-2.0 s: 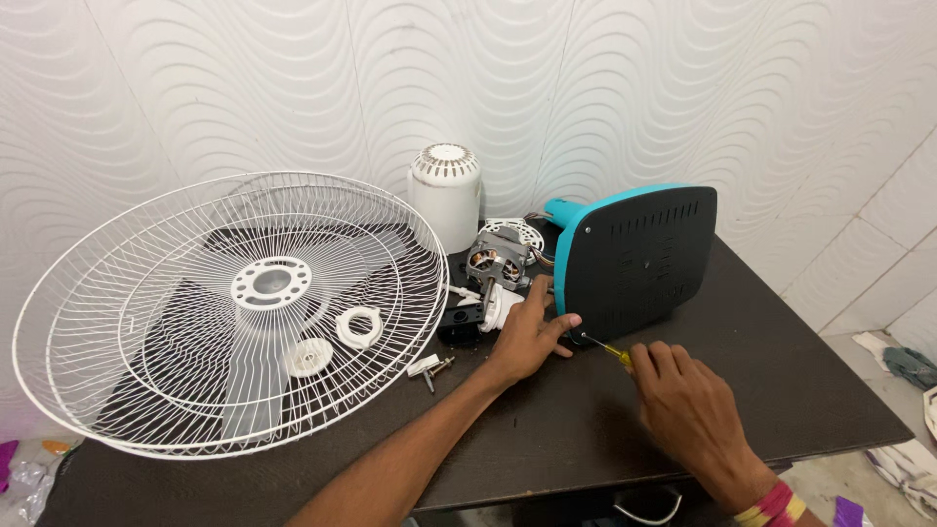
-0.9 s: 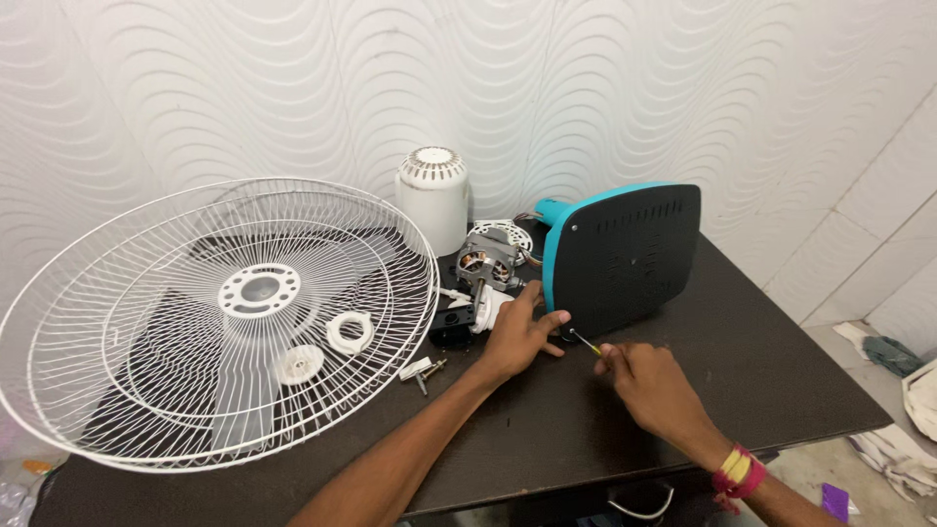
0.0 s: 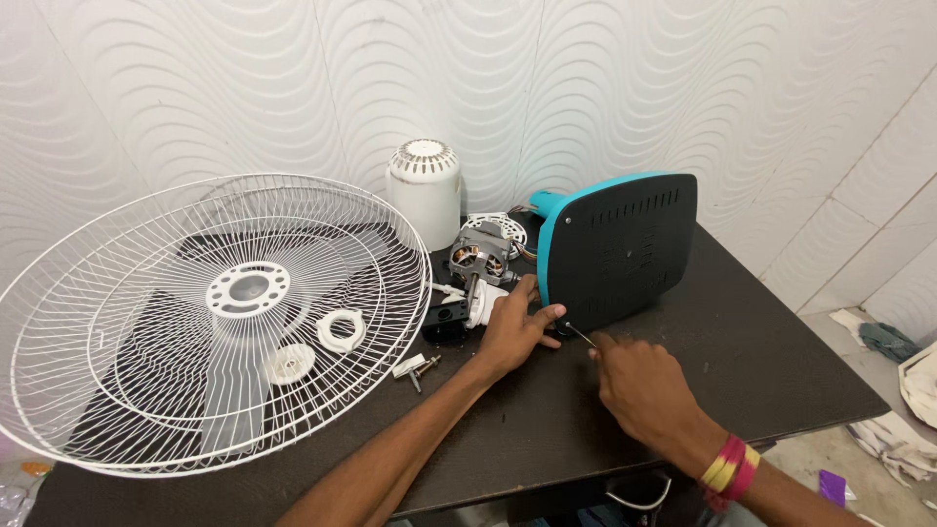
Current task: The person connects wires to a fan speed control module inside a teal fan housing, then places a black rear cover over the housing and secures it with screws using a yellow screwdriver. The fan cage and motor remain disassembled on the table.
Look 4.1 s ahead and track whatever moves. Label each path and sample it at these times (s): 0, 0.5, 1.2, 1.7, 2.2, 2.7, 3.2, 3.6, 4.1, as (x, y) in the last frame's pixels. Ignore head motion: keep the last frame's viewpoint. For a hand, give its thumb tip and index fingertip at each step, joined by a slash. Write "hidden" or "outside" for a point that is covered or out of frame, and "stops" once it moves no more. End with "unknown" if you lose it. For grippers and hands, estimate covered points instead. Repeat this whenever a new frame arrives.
yellow screwdriver: (591, 344) (592, 345) (576, 368) (564, 355) (573, 358) (583, 360) stops
left hand: (563, 304)/(553, 290) (560, 304)/(549, 290) (555, 298)/(553, 272) (526, 287)/(508, 237) (515, 246)/(510, 218) (497, 241)/(498, 225) (485, 231)/(487, 218) (495, 240)/(496, 227) (527, 263)/(511, 223)
right hand: (594, 357)/(598, 346) (596, 345)/(581, 360) (576, 374)/(574, 367) (554, 365)/(563, 348) (520, 377)/(502, 350) (490, 364)/(481, 353) (482, 356)/(469, 328) (481, 354)/(477, 343) (499, 340)/(497, 325)

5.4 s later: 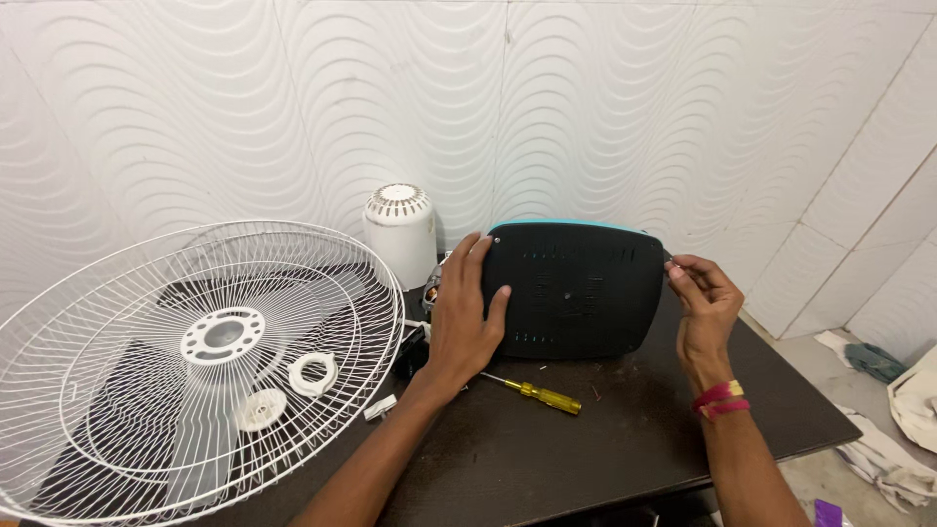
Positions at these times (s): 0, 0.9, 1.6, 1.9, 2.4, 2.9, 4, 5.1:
yellow screwdriver: (539, 394) (539, 394) (539, 394) (539, 394) (539, 394) (539, 394) (539, 394) (611, 315)
small silver screw: (668, 262) (661, 262) (654, 249) (655, 247) hidden hidden hidden (653, 242)
left hand: (505, 290)/(484, 240) (592, 250)/(545, 223) stops
right hand: (675, 269)/(677, 258) (664, 268)/(668, 258) (659, 252)/(660, 250) (660, 250)/(662, 248) (652, 245)/(660, 248) (647, 232)/(664, 269) (651, 245)/(662, 256) (632, 322)/(624, 323)

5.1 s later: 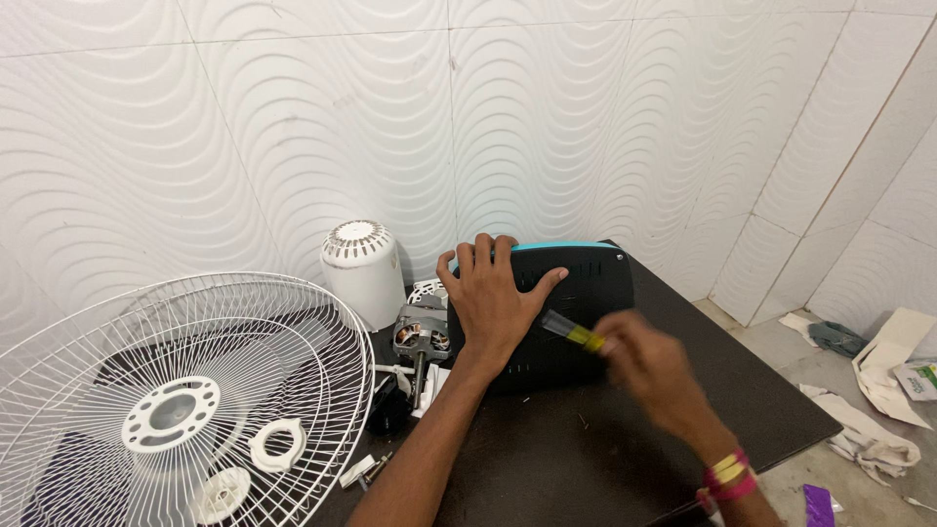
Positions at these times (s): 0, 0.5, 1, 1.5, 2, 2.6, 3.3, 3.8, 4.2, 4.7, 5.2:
yellow screwdriver: (586, 338) (691, 300) (677, 293) (669, 283) (661, 275) (658, 271) (654, 269) (649, 272) (646, 255) (625, 249) (629, 247)
small silver screw: (619, 256) (619, 256) (619, 255) (616, 254) (614, 251) (611, 248) (608, 243) (607, 243) (606, 239) (596, 235) (598, 230)
right hand: (608, 338)/(601, 339) (678, 293)/(685, 283) (663, 287)/(672, 279) (665, 279)/(701, 261) (654, 272)/(690, 292) (658, 269)/(690, 284) (656, 277)/(673, 273) (643, 272)/(664, 267) (646, 263)/(671, 264) (629, 258)/(652, 260) (637, 257)/(660, 265)

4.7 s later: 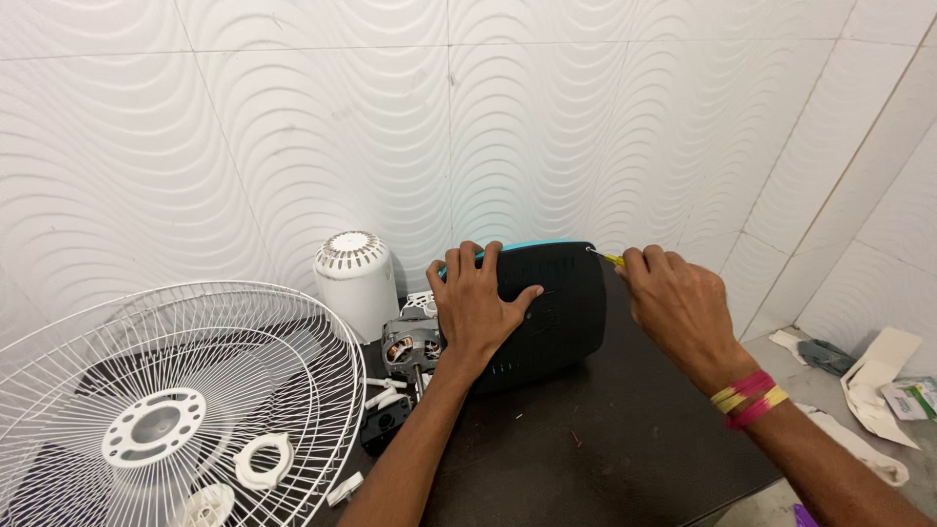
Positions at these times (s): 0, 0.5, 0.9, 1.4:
right hand: (621, 271)/(645, 273) (630, 270)/(652, 278) (622, 263)/(650, 294) (624, 270)/(634, 261)

